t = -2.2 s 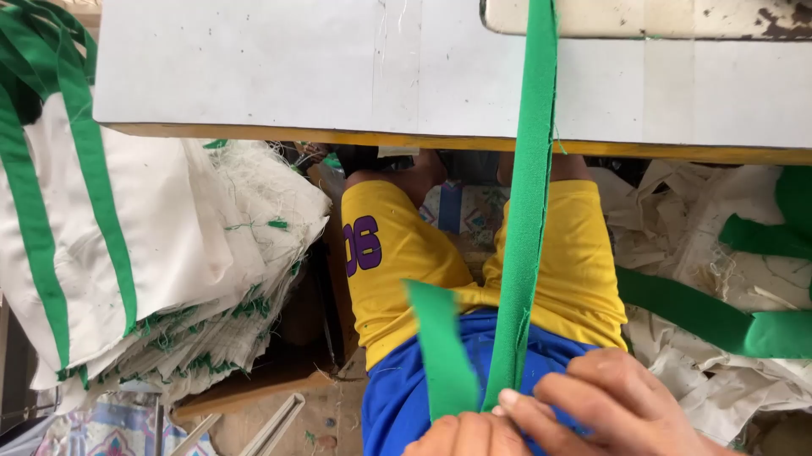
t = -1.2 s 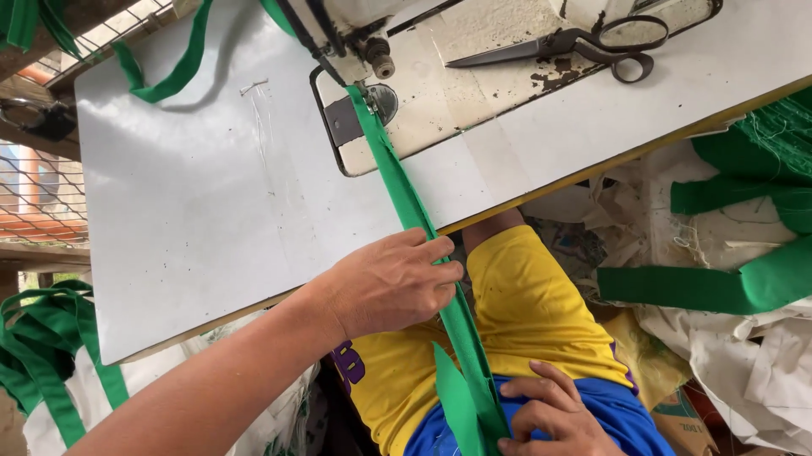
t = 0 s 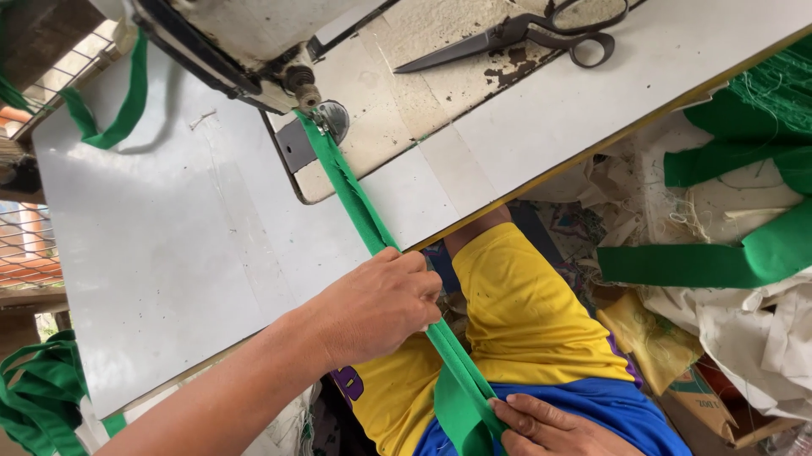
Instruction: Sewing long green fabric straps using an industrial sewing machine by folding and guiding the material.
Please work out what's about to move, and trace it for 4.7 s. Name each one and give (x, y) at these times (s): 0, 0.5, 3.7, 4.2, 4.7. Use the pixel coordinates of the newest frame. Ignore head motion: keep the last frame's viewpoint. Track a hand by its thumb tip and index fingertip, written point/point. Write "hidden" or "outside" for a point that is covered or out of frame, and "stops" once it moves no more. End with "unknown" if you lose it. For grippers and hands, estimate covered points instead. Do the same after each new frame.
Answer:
long green fabric strap: (381, 241) (386, 246) (383, 261) (393, 284) (381, 256)
left hand: (423, 317)/(417, 328) (435, 321)/(432, 336) (359, 246)/(355, 256) (375, 264)/(374, 273) (371, 268)/(370, 281)

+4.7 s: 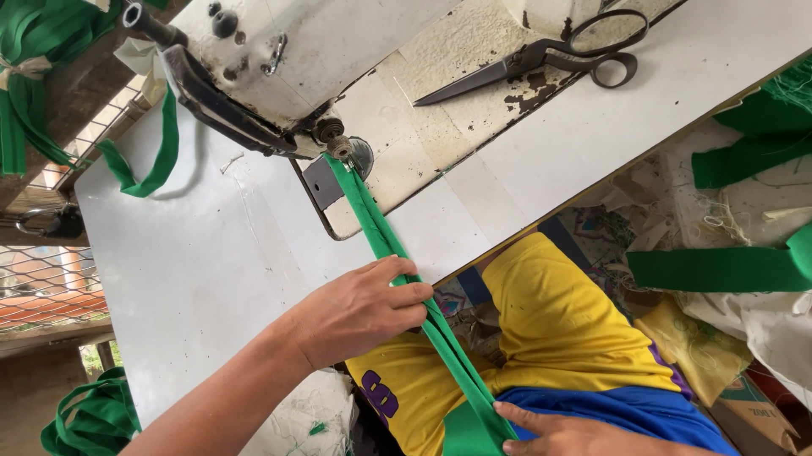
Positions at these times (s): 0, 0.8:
long green fabric strap: (412, 285) (399, 259)
left hand: (406, 302)/(406, 315) (430, 311)/(431, 321)
right hand: outside/(500, 437) outside

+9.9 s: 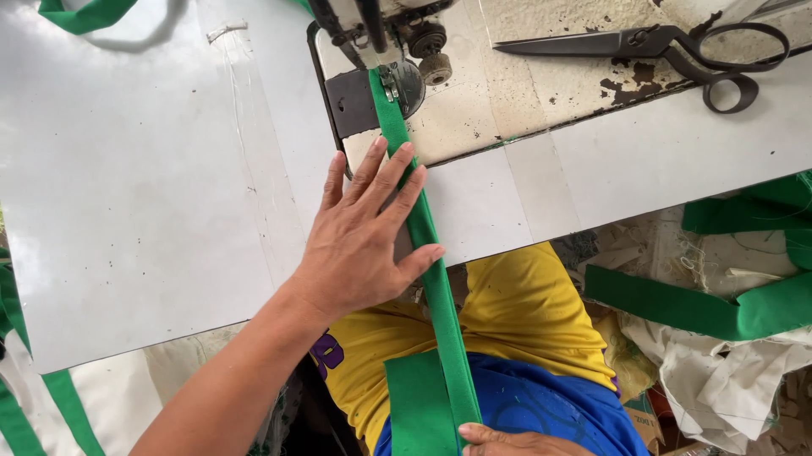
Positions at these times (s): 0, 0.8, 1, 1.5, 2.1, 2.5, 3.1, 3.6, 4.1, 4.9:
long green fabric strap: (428, 247) (414, 225) (405, 220) (410, 234) (412, 243) (413, 242) (413, 220) (407, 206) (413, 226) (404, 201)
left hand: (439, 249)/(422, 169) (428, 233)/(416, 162) (420, 213)/(405, 141) (402, 210)/(394, 163) (406, 210)/(412, 191) (414, 214)/(413, 190) (429, 224)/(407, 175) (415, 162)/(390, 118) (422, 230)/(405, 189) (415, 214)/(407, 174)

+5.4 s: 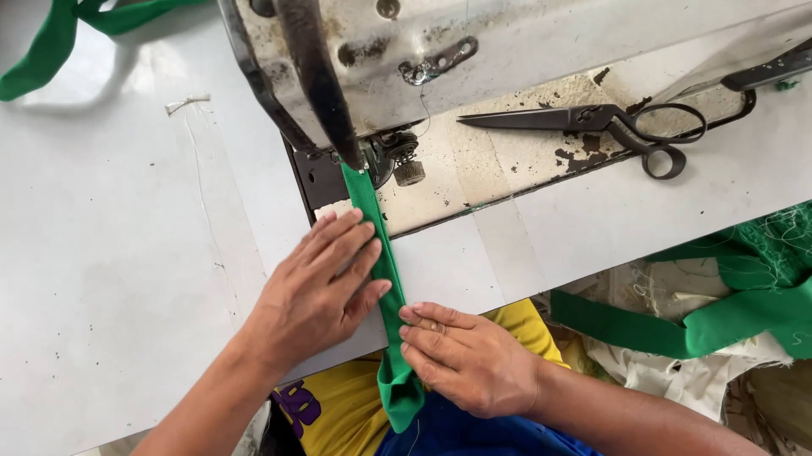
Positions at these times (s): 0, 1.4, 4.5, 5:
long green fabric strap: (388, 285) (360, 263) hidden hidden
left hand: (390, 278)/(381, 242) (367, 234)/(367, 210) unknown
right hand: (415, 367)/(401, 347) (375, 260)/(373, 256) unknown

